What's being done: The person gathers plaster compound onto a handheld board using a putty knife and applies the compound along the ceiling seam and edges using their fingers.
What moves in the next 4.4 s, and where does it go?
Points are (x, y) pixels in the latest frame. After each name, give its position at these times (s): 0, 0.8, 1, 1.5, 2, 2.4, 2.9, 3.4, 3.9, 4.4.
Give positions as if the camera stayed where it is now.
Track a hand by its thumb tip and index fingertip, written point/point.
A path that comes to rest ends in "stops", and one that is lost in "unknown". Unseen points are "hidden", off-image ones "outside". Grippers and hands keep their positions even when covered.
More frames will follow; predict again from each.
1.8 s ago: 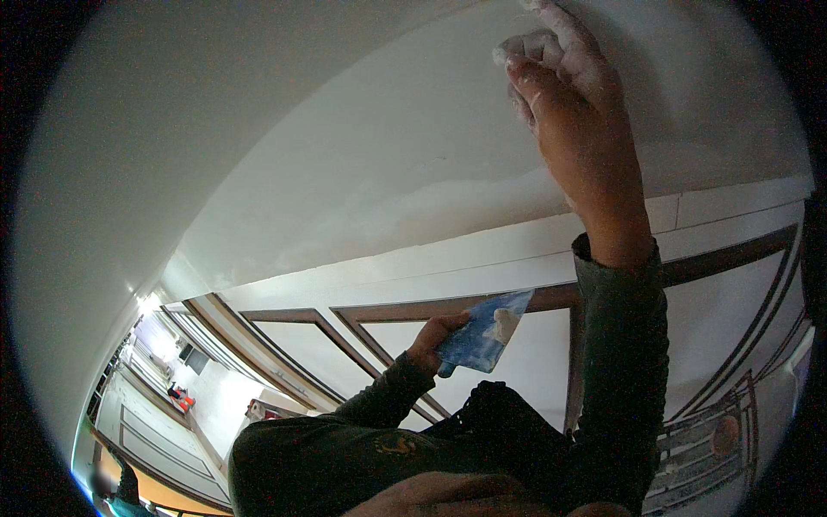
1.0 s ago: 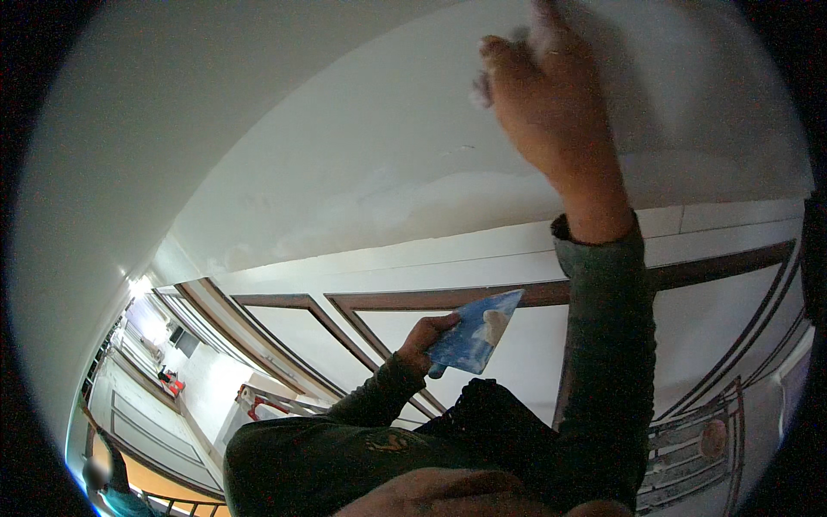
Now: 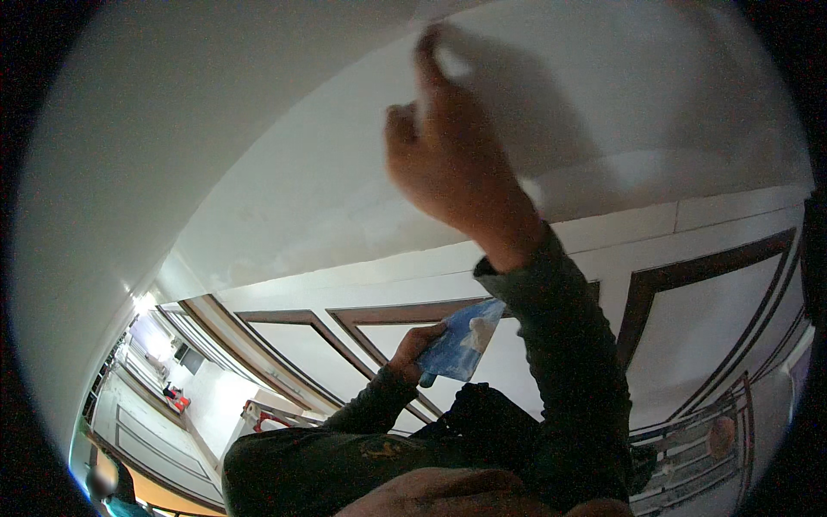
blue plaster board with putty knife: (461, 340) (457, 349) (456, 346) (461, 351) (447, 347) (435, 347) (424, 359) (408, 359) (441, 367) (441, 376)
left hand: (443, 324)/(455, 329) (441, 334)/(453, 339) (436, 333)/(449, 338) (443, 333)/(455, 337) (428, 334)/(441, 336) (421, 335)/(434, 336) (408, 343)/(421, 344) (385, 351)/(398, 348) (400, 359)/(418, 357) (402, 371)/(419, 369)
right hand: (408, 108)/(438, 43) (566, 28)/outside (389, 92)/(410, 64) (603, 81)/(583, 36) (369, 116)/(398, 58) (441, 132)/(493, 49) (323, 191)/(325, 126) (473, 325)/(445, 309) (480, 318)/(450, 312) (469, 332)/(435, 331)

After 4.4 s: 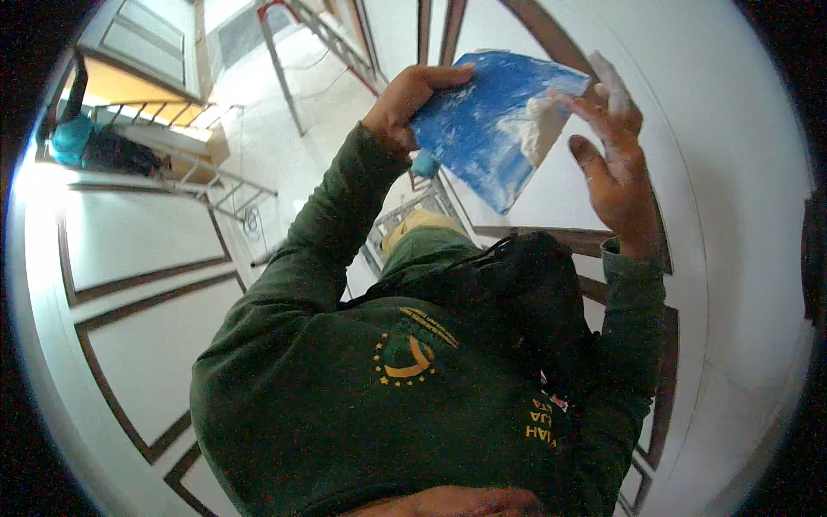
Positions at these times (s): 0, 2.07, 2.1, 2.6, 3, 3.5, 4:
blue plaster board with putty knife: (492, 123) (294, 110) (298, 112) (335, 99) (355, 99) (363, 93) (371, 85)
left hand: (462, 71)/(480, 87) (260, 107)/(277, 104) (262, 108)/(279, 105) (294, 92)/(311, 95) (313, 88)/(337, 92) (325, 79)/(348, 83) (333, 62)/(357, 71)
right hand: (582, 143)/(563, 96) (710, 94)/(685, 61) (711, 93)/(685, 60) (709, 90)/(682, 55) (703, 93)/(675, 59) (713, 125)/(688, 87) (721, 111)/(702, 85)

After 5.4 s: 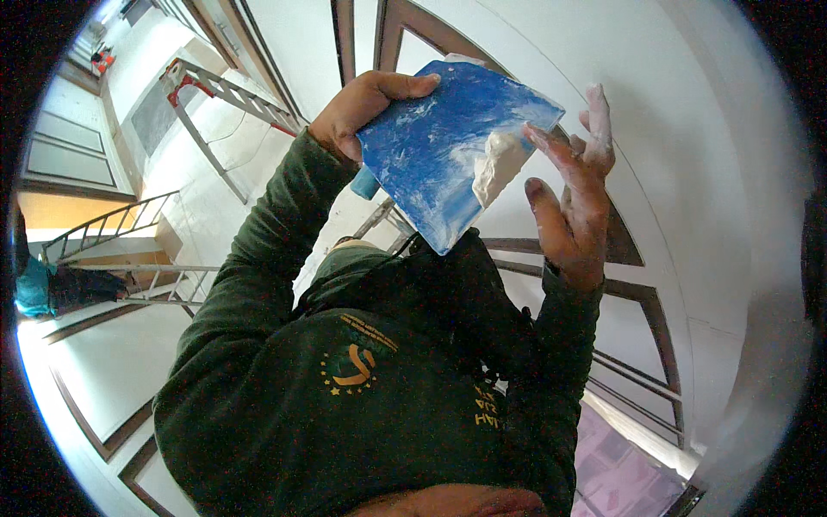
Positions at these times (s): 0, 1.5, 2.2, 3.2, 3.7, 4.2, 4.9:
blue plaster board with putty knife: (452, 145) (475, 169) (473, 161) (470, 123) (467, 121) (471, 124) (464, 109)
left hand: (426, 86)/(450, 100) (480, 114)/(486, 135) (471, 122)/(477, 143) (466, 95)/(477, 112) (465, 93)/(475, 111) (476, 97)/(481, 110) (462, 84)/(473, 96)
right hand: (543, 174)/(533, 132) (536, 203)/(547, 179) (531, 214)/(543, 192) unknown

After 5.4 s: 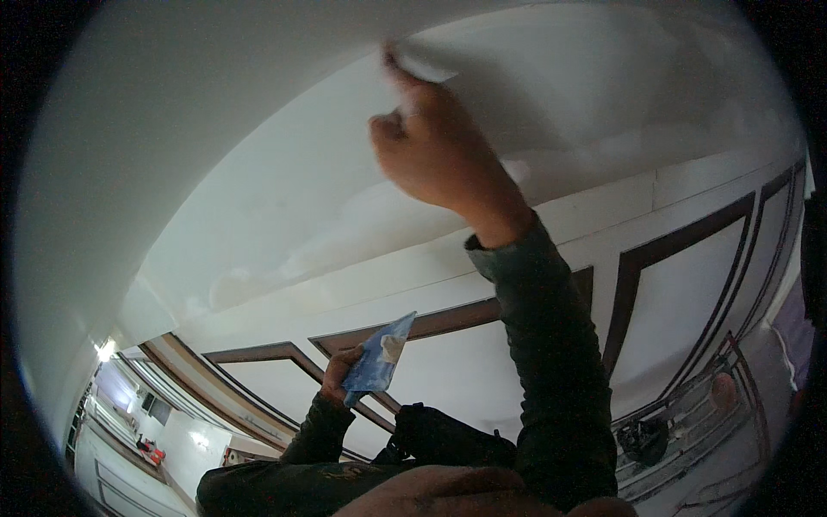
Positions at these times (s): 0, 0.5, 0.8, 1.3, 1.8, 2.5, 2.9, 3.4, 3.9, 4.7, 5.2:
blue plaster board with putty knife: (379, 357) (382, 361) (376, 361) (380, 359) (382, 356) (383, 358) (384, 362) (378, 365) (365, 369) (366, 367) (384, 364)
right hand: (397, 106)/(430, 43) (502, 59)/(530, 16) (370, 101)/(430, 40) (542, 50)/(562, 38) (322, 165)/(332, 102) (365, 101)/(387, 83) (470, 101)/(451, 62) (536, 41)/(540, 26) (386, 120)/(422, 57) (308, 209)/(310, 138) (453, 355)/(428, 319)

